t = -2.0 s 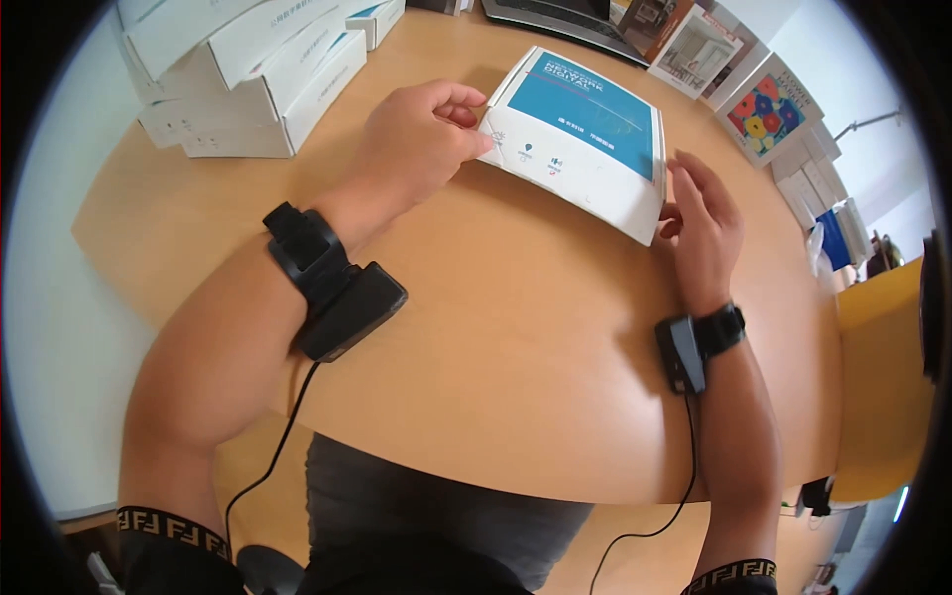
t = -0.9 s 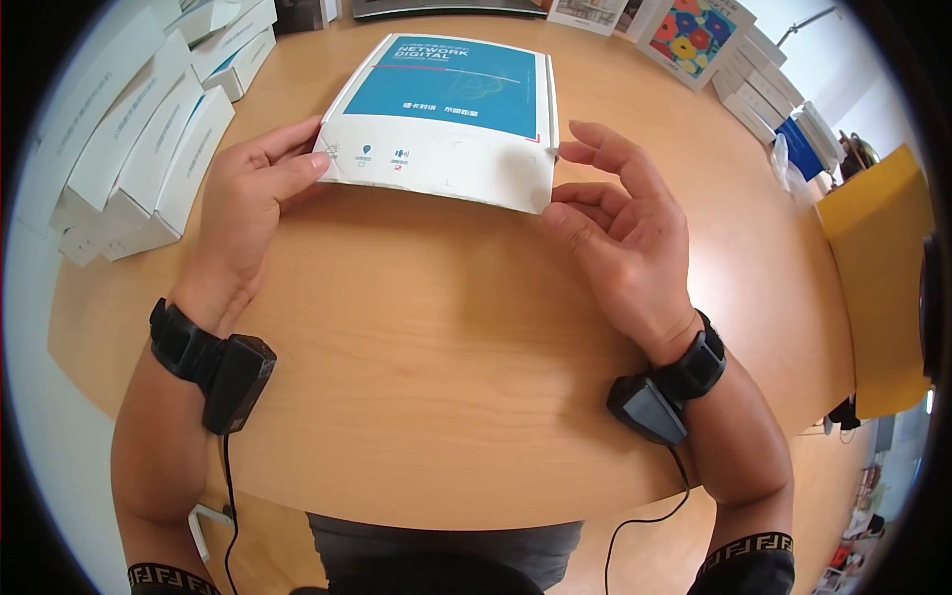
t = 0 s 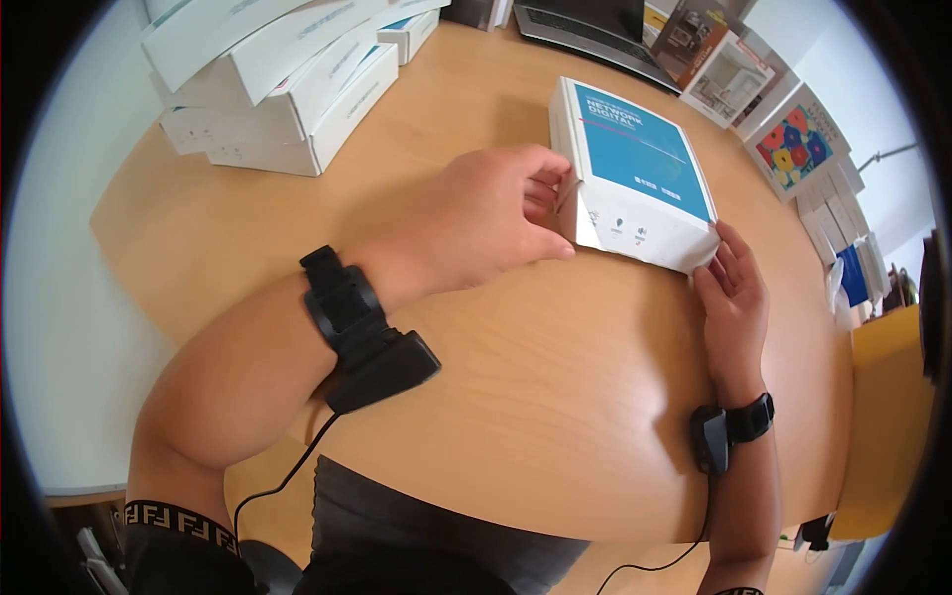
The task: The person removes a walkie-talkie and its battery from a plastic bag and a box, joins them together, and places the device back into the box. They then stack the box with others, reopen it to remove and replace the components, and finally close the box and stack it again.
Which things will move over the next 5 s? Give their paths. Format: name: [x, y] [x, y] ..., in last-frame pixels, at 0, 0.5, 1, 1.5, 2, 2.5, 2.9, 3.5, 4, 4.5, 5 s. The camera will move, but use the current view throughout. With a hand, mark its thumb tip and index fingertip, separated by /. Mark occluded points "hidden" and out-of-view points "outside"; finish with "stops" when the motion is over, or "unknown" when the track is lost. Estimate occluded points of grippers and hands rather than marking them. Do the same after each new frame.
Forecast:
white and blue cardboard box: [634, 171] [632, 162] [638, 170] [689, 176] [782, 274] [831, 358] [824, 362] stops
white and blue cardboard box: [216, 33] [216, 33] [216, 33] [216, 33] [216, 33] [216, 33] [216, 33] outside [610, 69] [655, 176] [651, 182]
left hand: [562, 247]/[561, 171] [556, 224]/[563, 183] [536, 198]/[537, 175] [511, 174]/[529, 156] [506, 174]/[520, 163] [525, 169]/[522, 165] [519, 136]/[505, 177] outside/[219, 59] [542, 66]/[533, 136] [624, 140]/[600, 214] [626, 148]/[582, 224]
right hand: [702, 269]/[715, 224] [690, 259]/[716, 211] [676, 270]/[720, 215] [566, 217]/[570, 147] [735, 289]/[744, 255] [793, 340]/[790, 334] [666, 250]/[673, 226] [680, 260]/[673, 248] [682, 283]/[724, 213] [707, 278]/[740, 223] [714, 269]/[735, 227]

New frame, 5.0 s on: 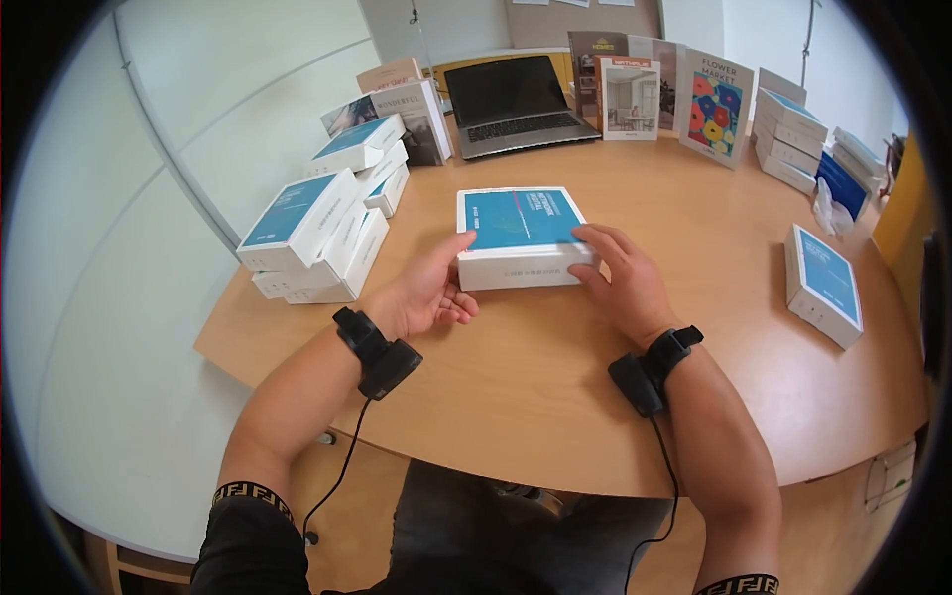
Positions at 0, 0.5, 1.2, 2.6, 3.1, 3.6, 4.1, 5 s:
white and blue cardboard box: [521, 235] [524, 232] [518, 268] [506, 265] [503, 267] [493, 272] [487, 269] [513, 281]
black walkie-talkie: hidden hidden [495, 269] [519, 275] [523, 273] [507, 263] [518, 259] [414, 230]
translucent plastic bag: hidden hidden [495, 269] [519, 275] [525, 271] [506, 259] [519, 247] [407, 223]
left hand: [472, 230]/[483, 280] [486, 235]/[477, 295] [487, 168]/[465, 192] [517, 306]/[506, 252] [516, 302]/[499, 265] [520, 302]/[491, 266] [512, 289]/[490, 259] [405, 212]/[415, 206]
right hand: [580, 266]/[578, 231] [573, 269]/[584, 238] [569, 266]/[587, 227] [550, 276]/[551, 237] [536, 259]/[545, 251] [494, 238]/[502, 234] [542, 218]/[539, 200] [523, 239]/[497, 210]

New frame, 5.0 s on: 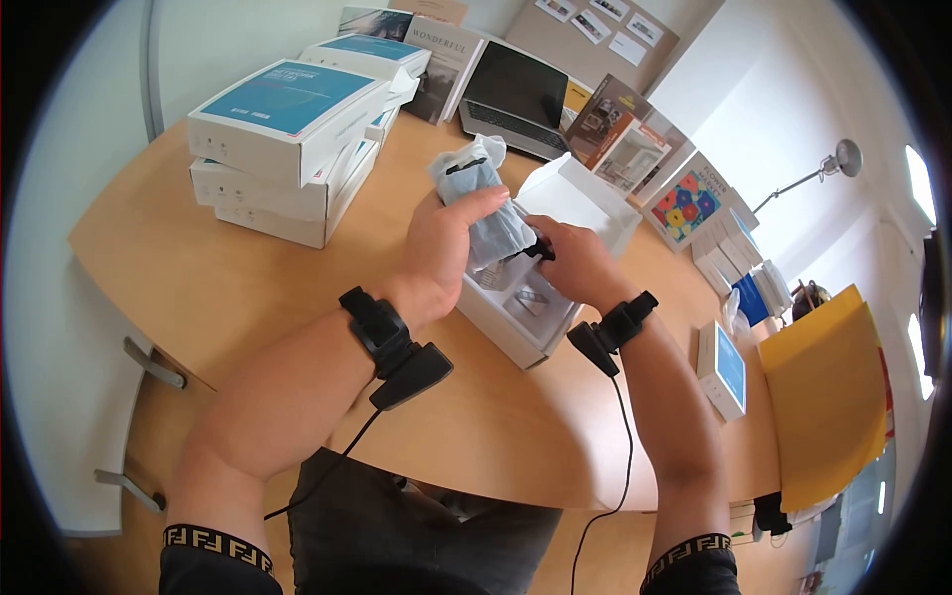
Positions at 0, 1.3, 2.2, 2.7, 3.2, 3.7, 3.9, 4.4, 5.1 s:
white and blue cardboard box: [524, 297] [524, 297] [524, 297] [524, 297] [551, 283] [534, 232] stops
black walkie-talkie: [485, 213] [483, 215] [497, 227] [516, 250] [532, 261] [543, 293] [545, 303] [538, 302] [537, 305]
translucent plastic bag: [480, 201] [473, 198] [490, 211] [521, 228] [541, 240] [565, 280] [572, 295] [584, 303] [576, 315]
black cable and wrapped antenna bundle: [535, 245] [505, 277] [656, 267] [627, 316] [641, 316] stops
left hand: [497, 191]/[496, 186] [493, 190]/[490, 179] [516, 211]/[509, 199] [544, 239]/[533, 217] [561, 264]/[551, 234] [566, 325]/[551, 277] [556, 338]/[551, 284] [549, 335]/[550, 284] [553, 284]/[538, 283]
right hand: [546, 260]/[529, 219] [487, 264]/[494, 196] [648, 255]/[666, 236] [630, 306]/[658, 279] [555, 344]/[555, 314] [616, 285]/[600, 272] [612, 292]/[598, 274] [640, 296]/[621, 284] [584, 312]/[575, 281]

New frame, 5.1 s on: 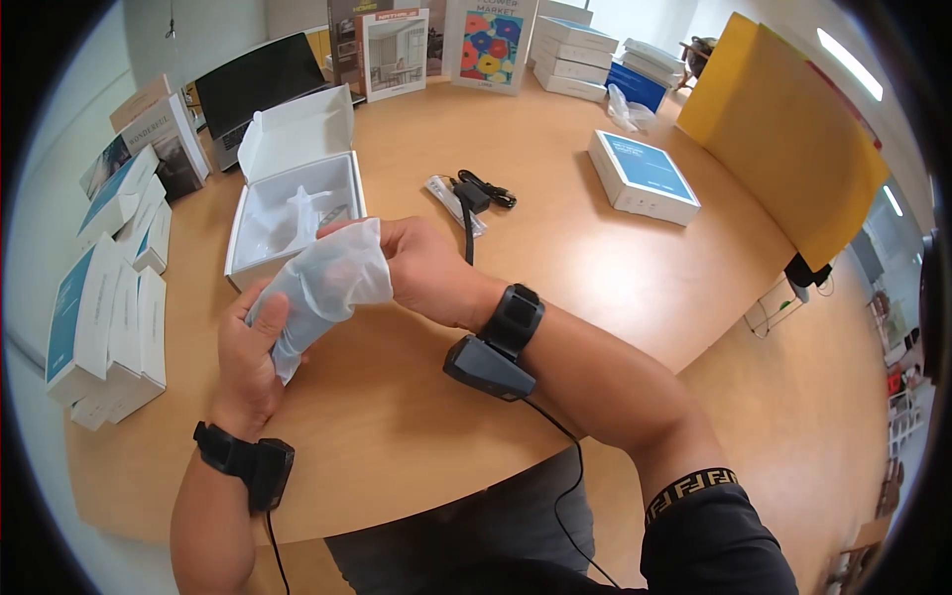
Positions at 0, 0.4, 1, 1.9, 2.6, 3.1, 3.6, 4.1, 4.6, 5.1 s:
black walkie-talkie: [305, 302] [319, 268] [354, 239] [462, 205] [369, 331] [297, 280] [292, 309] [261, 309] [239, 312] [250, 318]
black battery with belt clip: hidden hidden hidden [439, 217] [341, 351] [288, 298] [304, 329] [269, 317] [251, 325] [255, 327]
translucent plastic bag: [324, 290] [325, 268] [329, 270] [371, 279] stops
left hand: [271, 287]/[296, 278] [265, 272]/[294, 283] [261, 271]/[304, 288] [292, 290]/[272, 270] [396, 406]/[393, 325] [336, 330]/[313, 281] [260, 286]/[312, 288] [204, 278]/[273, 281] [193, 298]/[239, 273] [177, 284]/[244, 275]
right hand: [336, 277]/[320, 246] [348, 230]/[328, 220] [386, 183]/[354, 191] [459, 140]/[436, 156] [374, 203]/[307, 263] [323, 272]/[290, 272] [320, 286]/[289, 282] [303, 347]/[285, 268] [297, 365]/[268, 278] [294, 364]/[276, 292]

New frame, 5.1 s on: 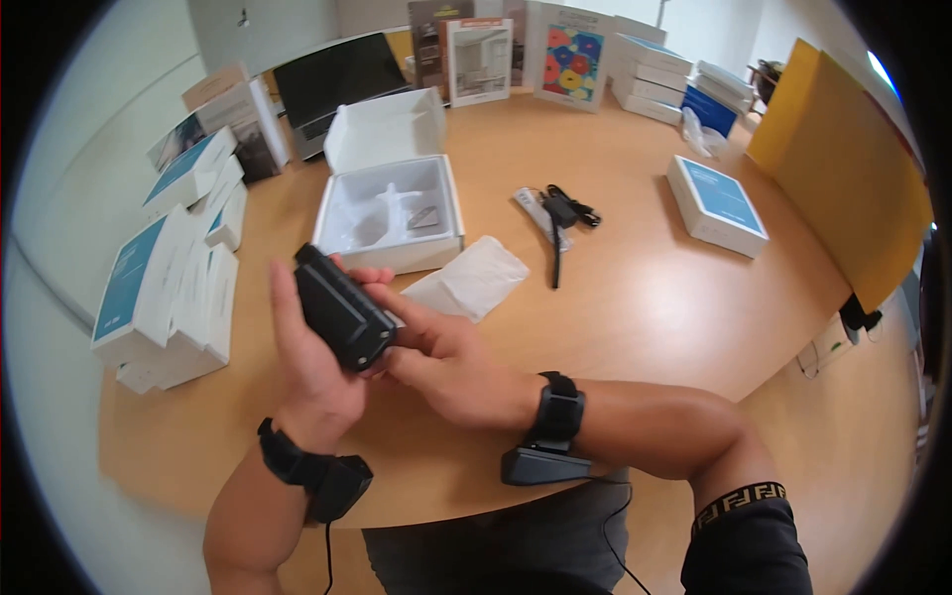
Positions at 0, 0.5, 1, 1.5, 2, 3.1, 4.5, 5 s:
black battery with belt clip: [345, 315] [357, 319] [356, 323] [383, 328] [410, 291] [378, 316] [387, 314] [377, 323]
right hand: [382, 356]/[368, 283] [384, 355]/[370, 288] [373, 385]/[367, 292] [364, 381]/[378, 280] [400, 322]/[391, 282] [372, 363]/[380, 267] [383, 354]/[388, 287] [377, 373]/[383, 280]

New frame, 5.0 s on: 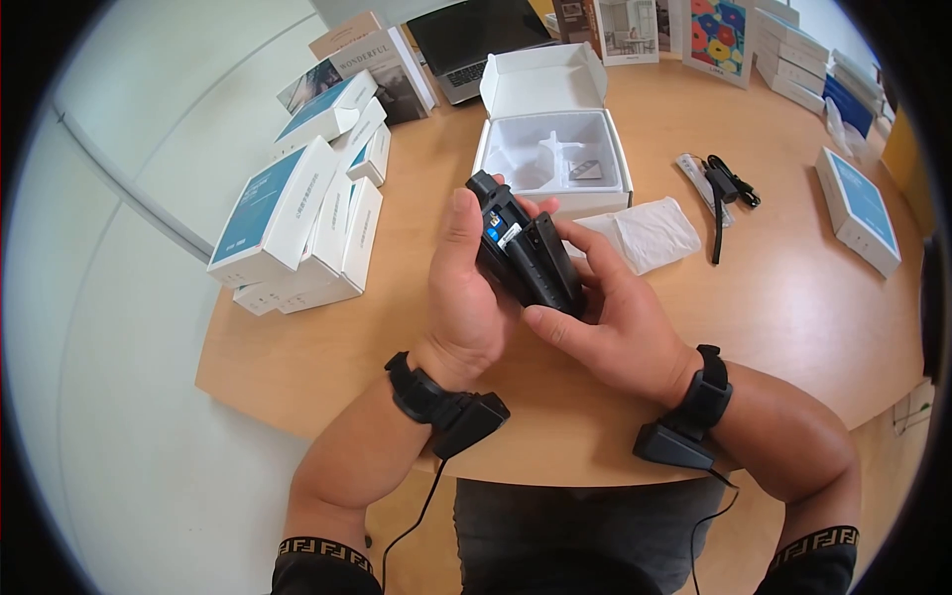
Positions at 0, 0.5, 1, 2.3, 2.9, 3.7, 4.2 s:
black walkie-talkie: [506, 235] [516, 242] [509, 241] [487, 309] [455, 306] [470, 314] [469, 308]
black battery with belt clip: [543, 268] [540, 272] [541, 276] [528, 331] [556, 340] [558, 330] [534, 326]
left hand: [442, 190]/[503, 185] [453, 193]/[523, 198] [541, 226]/[520, 188] [482, 283]/[465, 251] [477, 292]/[436, 258] [484, 320]/[456, 272] [484, 315]/[463, 276]
right hand: [536, 320]/[552, 224] [529, 327]/[549, 227] [528, 325]/[545, 228] [520, 367]/[518, 272] [557, 375]/[557, 297] [595, 387]/[582, 314] [554, 375]/[528, 305]

